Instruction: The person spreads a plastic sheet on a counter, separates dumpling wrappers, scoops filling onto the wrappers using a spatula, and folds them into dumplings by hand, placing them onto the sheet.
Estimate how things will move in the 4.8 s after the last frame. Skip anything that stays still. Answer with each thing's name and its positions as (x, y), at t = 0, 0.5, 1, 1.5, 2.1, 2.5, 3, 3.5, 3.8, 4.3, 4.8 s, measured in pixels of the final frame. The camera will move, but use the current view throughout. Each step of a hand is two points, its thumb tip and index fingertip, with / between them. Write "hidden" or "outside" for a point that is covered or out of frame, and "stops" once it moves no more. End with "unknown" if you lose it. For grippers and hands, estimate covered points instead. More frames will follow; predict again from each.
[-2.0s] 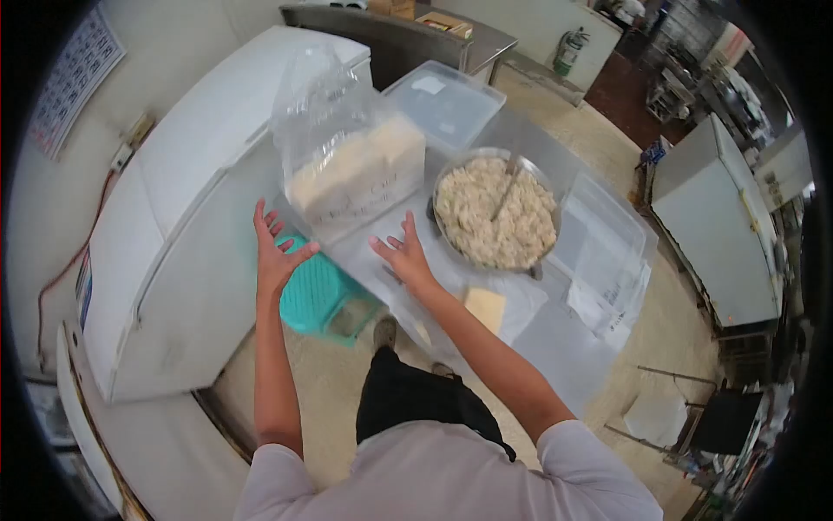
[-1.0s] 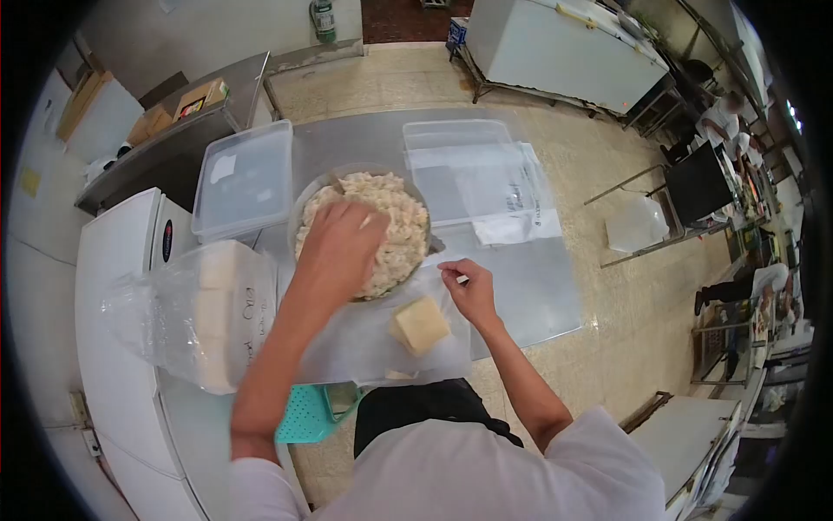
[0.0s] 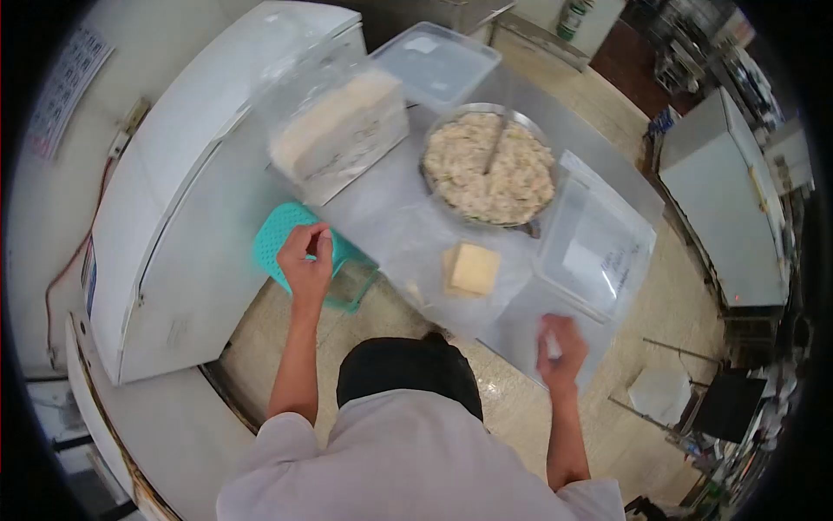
clear plastic bag split into a sheet: hidden hidden hidden hidden hidden hidden hidden hidden (391, 249) (377, 312) (336, 393)
pack of plastic bags with blue print: hidden (386, 256) (386, 256) (386, 256) (384, 246) (395, 241) (394, 241) (395, 245) (390, 243) (394, 249) (394, 249)
left hand: (325, 233)/(325, 228) (303, 364)/(303, 359) (105, 337)/(102, 322) (328, 322)/(331, 322) (372, 279)/(375, 270) (387, 263)/(389, 257) (389, 260)/(386, 250) (388, 262)/(386, 255) (387, 257)/(378, 247) (354, 287)/(349, 264) (305, 377)/(303, 364)
right hand: (540, 332)/(542, 317) (408, 510)/(410, 510) outside (295, 457)/(300, 443) (377, 270)/(390, 258) (396, 257)/(402, 259) (405, 244)/(407, 252) (402, 254)/(406, 257) (399, 249)/(404, 253) (402, 295)/(396, 304) (378, 411)/(389, 400)

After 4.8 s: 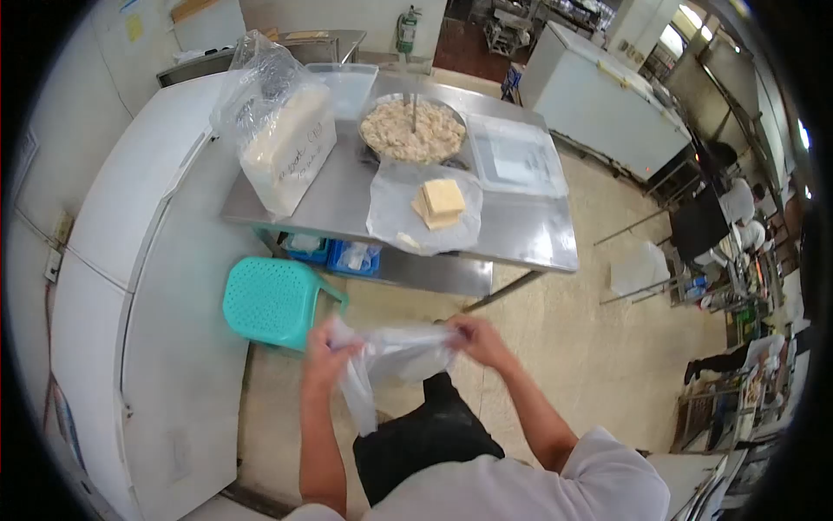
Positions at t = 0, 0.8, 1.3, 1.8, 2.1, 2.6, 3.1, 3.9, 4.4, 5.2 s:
clear plastic bag split into a sheet: (397, 349) (497, 362) (409, 323) (393, 283) (382, 254) (361, 196) (444, 227) (613, 309) (626, 340) (620, 339)
clear plastic bag: hidden (366, 351) (341, 265) (323, 108) (337, 107) (349, 96) (390, 68) hidden hidden hidden
left hand: (361, 344)/(352, 330) (321, 376)/(318, 376) (335, 288)/(338, 277) (332, 155)/(327, 131) (340, 140)/(340, 135) (361, 123)/(353, 119) (420, 212)/(405, 205) (612, 309)/(611, 299) (625, 308)/(631, 294) (620, 296)/(623, 282)
right hand: (445, 347)/(446, 331) (543, 356)/(547, 354) (384, 309)/(381, 301) (343, 165)/(347, 167) (348, 142)/(361, 144) (377, 171)/(380, 165) (480, 248)/(478, 226) (627, 312)/(629, 310) (634, 306)/(640, 300) (637, 295)/(640, 289)

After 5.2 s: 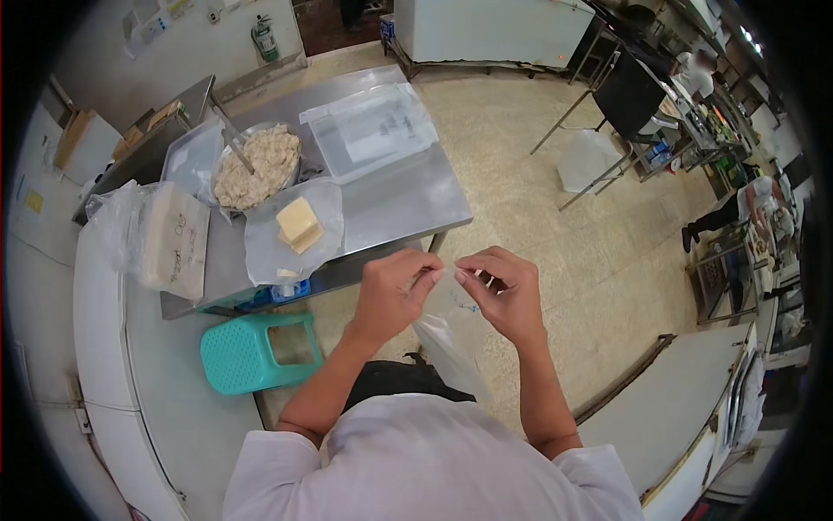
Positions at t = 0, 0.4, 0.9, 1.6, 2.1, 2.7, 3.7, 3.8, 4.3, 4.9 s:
clear plastic bag split into a sheet: (449, 336) (443, 338) (440, 330) (443, 334) (445, 344) (439, 353) (446, 301) (457, 314) (482, 308) (434, 291)
left hand: (440, 281)/(436, 265) (429, 268)/(429, 267) (425, 257)/(423, 265) (441, 276)/(436, 270) (439, 284)/(436, 277) (427, 283)/(429, 276) (424, 276)/(424, 231) (446, 284)/(450, 257) (424, 243)/(437, 237) (382, 256)/(385, 244)
right hand: (462, 273)/(462, 265) (451, 281)/(450, 275) (453, 268)/(451, 270) (454, 274)/(454, 268) (450, 283)/(452, 277) (445, 281)/(443, 276) (545, 267)/(544, 267) (554, 278)/(551, 278) (591, 324)/(594, 320) (501, 249)/(509, 243)

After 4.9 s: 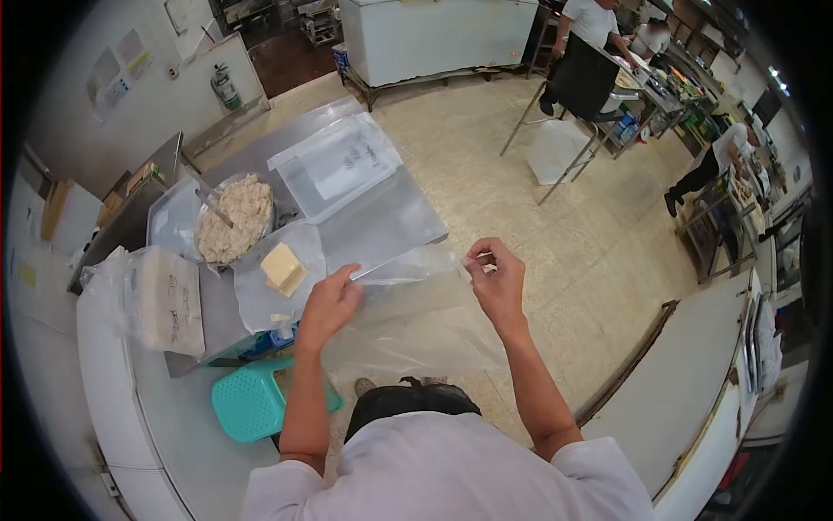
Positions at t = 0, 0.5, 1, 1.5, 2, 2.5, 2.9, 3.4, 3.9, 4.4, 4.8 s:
clear plastic bag split into a sheet: (414, 313) (437, 310) (432, 300) (409, 325) (405, 318) (403, 332) (407, 314) (415, 251) (371, 227) (425, 124) (438, 137)
left hand: (360, 288)/(362, 276) (415, 277)/(416, 267) (408, 304)/(412, 290) (394, 298)/(398, 290) (389, 316)/(389, 310) (328, 321)/(327, 313) (263, 280)/(280, 292) (277, 251)/(290, 255) (316, 197)/(314, 180) (322, 202)/(334, 180) (376, 121)/(375, 125)
right hand: (471, 260)/(477, 253) (441, 275)/(438, 270) (463, 282)/(445, 274) (436, 278)/(431, 277) (420, 314)/(419, 304) (501, 261)/(496, 271) (550, 198)/(537, 214) (538, 144)/(528, 161) (385, 172)/(388, 175) (398, 70)/(397, 74) (456, 79)/(452, 80)

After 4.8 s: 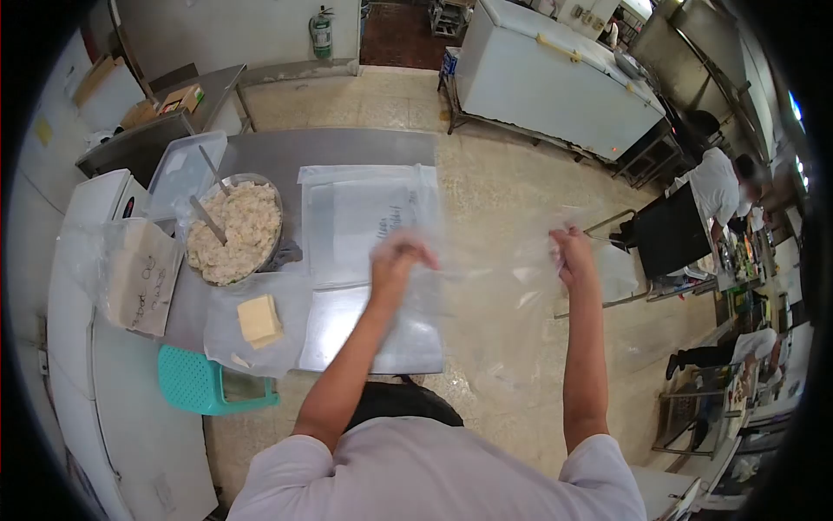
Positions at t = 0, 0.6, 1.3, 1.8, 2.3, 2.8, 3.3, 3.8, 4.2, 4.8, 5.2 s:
clear plastic bag split into a sheet: (488, 306) (464, 295) (479, 304) (389, 221) (345, 219) (353, 217) (366, 220) stops
left hand: (426, 250)/(423, 250) (396, 273)/(377, 251) (397, 307)/(393, 302) (353, 283)/(350, 280) (310, 284)/(310, 284) (301, 281)/(287, 277) (339, 254)/(330, 241) (338, 282)/(328, 282) (339, 286)/(328, 279) (355, 270)/(346, 272) (355, 269)/(347, 271)
right hand: (555, 227)/(550, 224) (539, 274)/(534, 279) (554, 221)/(553, 215) (377, 146)/(372, 134) (308, 165)/(307, 155) (377, 200)/(372, 188) (387, 198)/(380, 189) (322, 203)/(314, 196) (311, 209)/(307, 199) (388, 248)/(382, 244) (402, 249)/(397, 246)

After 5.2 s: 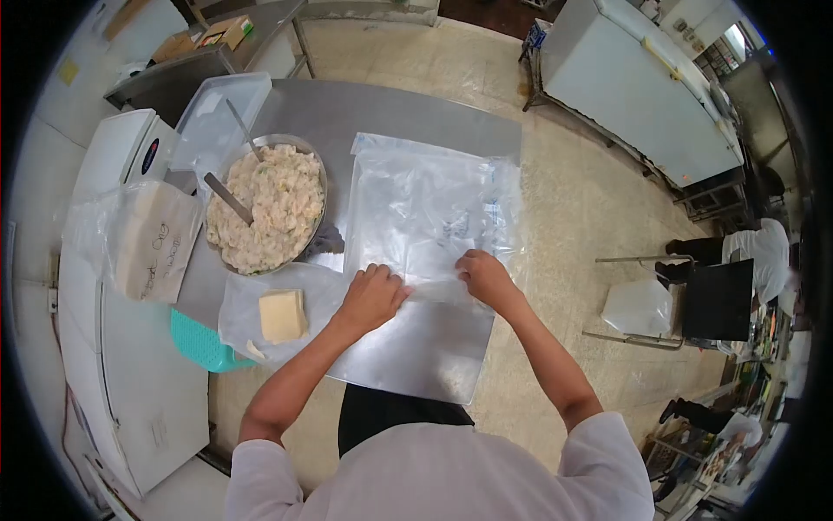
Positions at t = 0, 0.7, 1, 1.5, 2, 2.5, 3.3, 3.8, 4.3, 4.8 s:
clear plastic bag split into a sheet: (432, 227) (431, 225) (429, 225) (431, 232) (433, 232) (428, 232) (422, 230) (421, 227) (418, 228) (407, 230)
left hand: (408, 291)/(396, 288) (392, 279)/(393, 260) (387, 291)/(380, 285) (399, 308)/(385, 302) (393, 310)/(380, 305) (401, 305)/(391, 293) (440, 282)/(427, 266) (391, 291)/(370, 278) (385, 299)/(366, 286) (283, 308)/(276, 291)
right hand: (466, 273)/(461, 267) (446, 192)/(446, 177) (467, 216)/(465, 213) (467, 282)/(456, 280) (477, 268)/(471, 268) (475, 200)/(474, 201) (432, 203)/(427, 201) (374, 194)/(365, 183) (368, 190)/(363, 180) (407, 296)/(400, 276)

